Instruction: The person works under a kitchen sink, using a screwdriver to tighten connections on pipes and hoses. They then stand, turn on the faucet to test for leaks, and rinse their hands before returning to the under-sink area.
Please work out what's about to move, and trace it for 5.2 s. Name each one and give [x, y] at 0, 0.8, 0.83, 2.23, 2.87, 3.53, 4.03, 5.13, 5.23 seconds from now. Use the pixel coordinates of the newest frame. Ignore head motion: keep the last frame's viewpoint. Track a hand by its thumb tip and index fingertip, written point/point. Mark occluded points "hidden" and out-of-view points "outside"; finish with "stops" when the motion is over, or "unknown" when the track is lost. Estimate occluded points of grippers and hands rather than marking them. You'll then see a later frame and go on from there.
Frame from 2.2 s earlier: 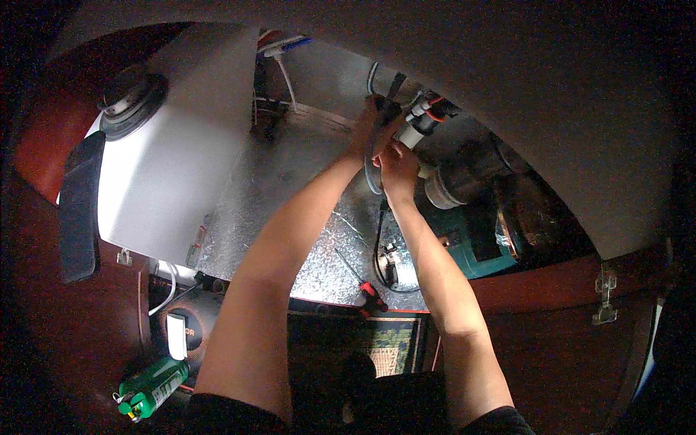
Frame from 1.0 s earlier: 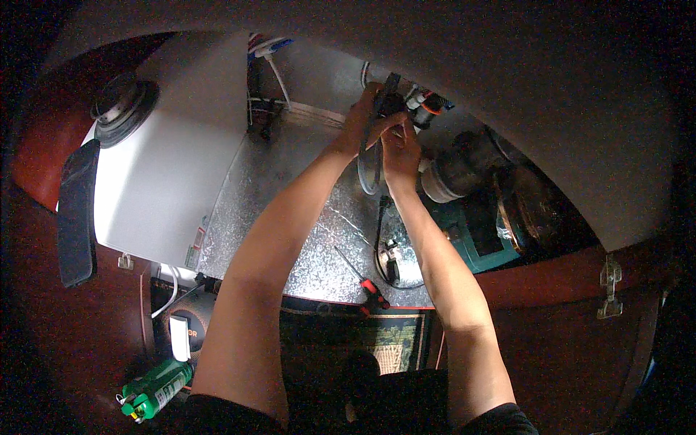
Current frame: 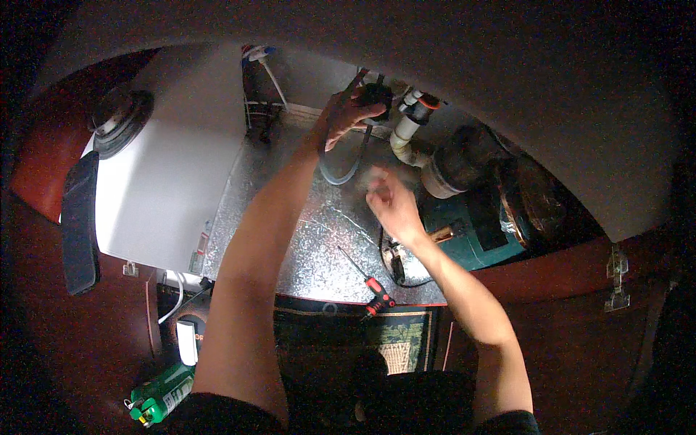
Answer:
red and black T-handle screwdriver: [376, 288] [376, 288] [376, 288] [376, 288] [376, 288] [376, 288] [374, 287] [398, 165] [397, 163]
black hose weight: [375, 100] [378, 106] [376, 107] [378, 102] [354, 94] [350, 81] [357, 102] [362, 91] [361, 92]
gray braided faucet hose: [335, 181] [303, 179] [302, 180] [377, 192] [371, 177] [380, 171] [386, 186] [395, 182] [394, 182]
left hand: [381, 110]/[379, 97] [364, 97]/[391, 107] [365, 96]/[391, 106] [365, 90]/[375, 89] [367, 98]/[370, 93] [372, 103]/[361, 84] [371, 97]/[364, 88] [388, 107]/[368, 88] [388, 107]/[368, 88]
right hand: [371, 196]/[373, 175] [387, 267]/[398, 250] [386, 263]/[395, 246] [396, 112]/[378, 109] [386, 129]/[357, 135] [373, 226]/[367, 223] [374, 291]/[383, 276] [420, 182]/[412, 144] [416, 179]/[408, 141]

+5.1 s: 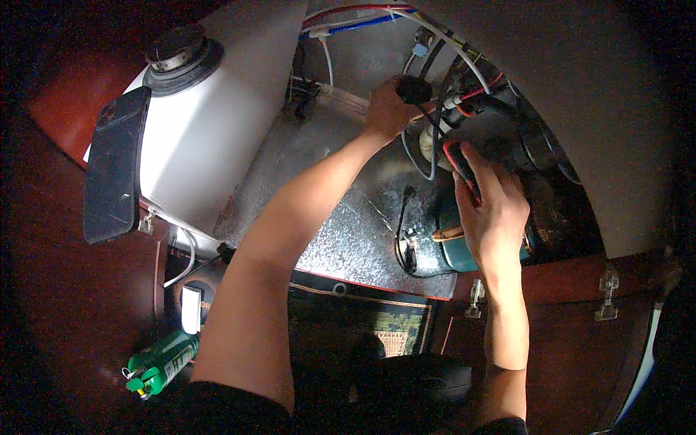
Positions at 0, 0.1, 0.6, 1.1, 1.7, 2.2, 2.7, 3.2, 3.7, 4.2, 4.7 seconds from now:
red and black T-handle screwdriver: [459, 161] [456, 160] [446, 153] [445, 150] [453, 149] [445, 146] [450, 149] [457, 151] [456, 142] [456, 144] [455, 133]
gray braided faucet hose: [428, 177] [428, 177] [427, 178] [428, 178] [422, 164] [415, 162] [418, 165] stops
left hand: [435, 109]/[418, 88] [435, 109]/[419, 89] [435, 110]/[419, 87] [434, 108]/[419, 88] [430, 100]/[406, 73] [424, 96]/[398, 74] stops
right hand: [466, 179]/[469, 147] [462, 176]/[464, 143] [465, 172]/[450, 141] [461, 170]/[452, 135] [472, 159]/[467, 147] [462, 173]/[467, 144] [459, 175]/[476, 145] [479, 166]/[482, 152] [487, 165]/[489, 152] [499, 157]/[494, 148] [484, 161]/[484, 144]

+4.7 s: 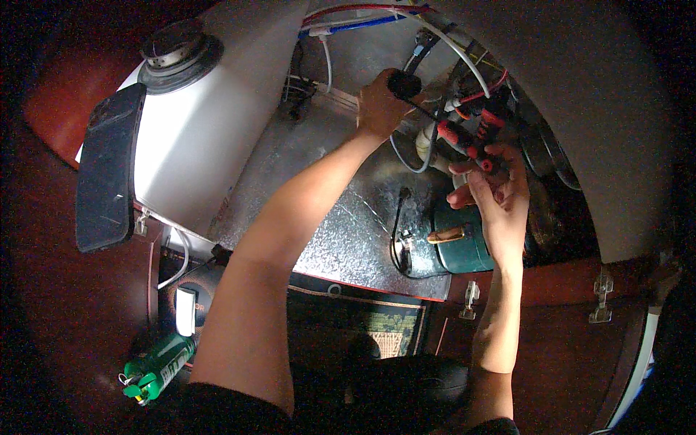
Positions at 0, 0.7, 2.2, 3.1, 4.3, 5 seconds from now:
right hand: [485, 166]/[485, 148] [489, 151]/[490, 152] [487, 159]/[493, 146] [485, 155]/[493, 138] [479, 151]/[483, 142] [466, 162]/[478, 138]

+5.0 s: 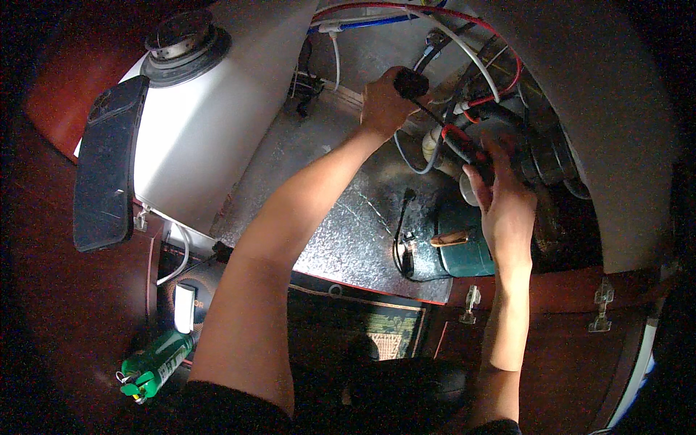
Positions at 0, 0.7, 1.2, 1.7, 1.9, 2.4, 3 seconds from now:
right hand: [477, 170]/[490, 146] [481, 169]/[477, 160] [481, 174]/[483, 147] [481, 168]/[477, 184] [485, 163]/[486, 172] [477, 165]/[488, 151] [476, 160]/[475, 182]

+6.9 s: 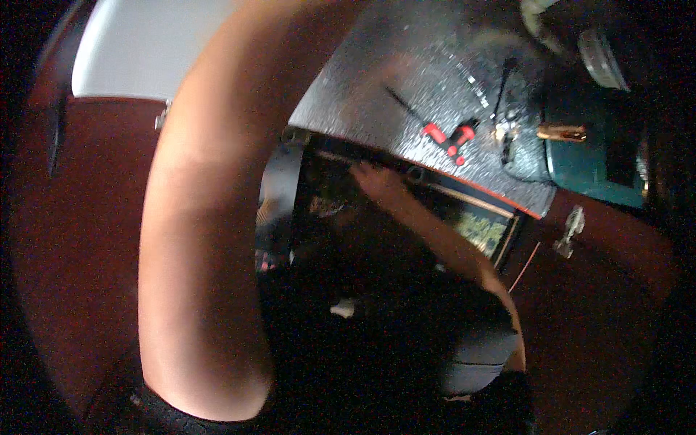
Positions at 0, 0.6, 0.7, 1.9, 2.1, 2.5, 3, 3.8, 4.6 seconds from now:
gray braided faucet hose: hidden [440, 23] [451, 27] outside outside outside outside outside outside
right hand: [359, 178]/[356, 167] [432, 159]/[431, 147] [465, 135]/[464, 123] outside outside outside outside outside outside

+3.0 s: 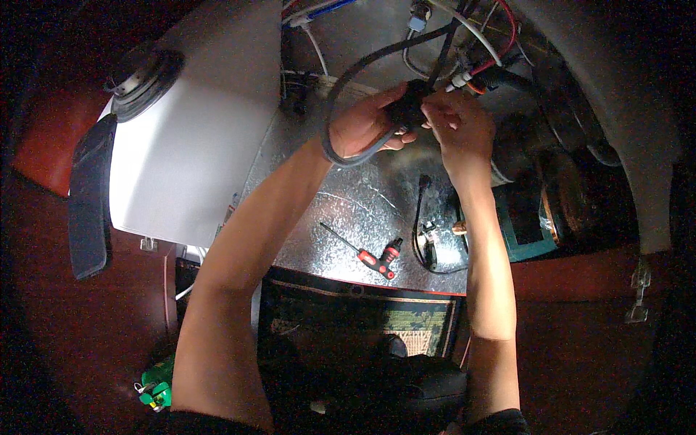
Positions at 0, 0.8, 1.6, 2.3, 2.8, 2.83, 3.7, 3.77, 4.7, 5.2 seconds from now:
red and black T-handle screwdriver: [371, 261] [371, 261] [371, 261] [371, 261] [371, 259] [371, 259] [486, 199] [484, 199] [487, 190] [472, 182]
black hose weight: [409, 105] [409, 102] [408, 100] [410, 86] [417, 94] [415, 94] [415, 97] [412, 96] [413, 96] [397, 93]
gray braided faucet hose: [334, 159] [338, 161] [324, 147] [328, 131] [319, 128] [317, 128] [315, 129] [310, 129] [319, 135] [312, 137]
left hand: [400, 84]/[426, 107] [401, 88]/[425, 103] [418, 128]/[427, 103] [424, 112]/[423, 98] [425, 112]/[425, 100] [426, 113]/[426, 99] [422, 120]/[425, 83] [421, 120]/[424, 82] [424, 126]/[425, 81] [416, 122]/[413, 74]
right hand: [426, 106]/[427, 101] [430, 113]/[430, 105] [419, 109]/[425, 87] [402, 256]/[405, 247] [390, 268]/[362, 259] [390, 268]/[361, 261] [469, 212]/[486, 180] [468, 211]/[485, 180] [499, 191]/[494, 185] [495, 203]/[487, 189]

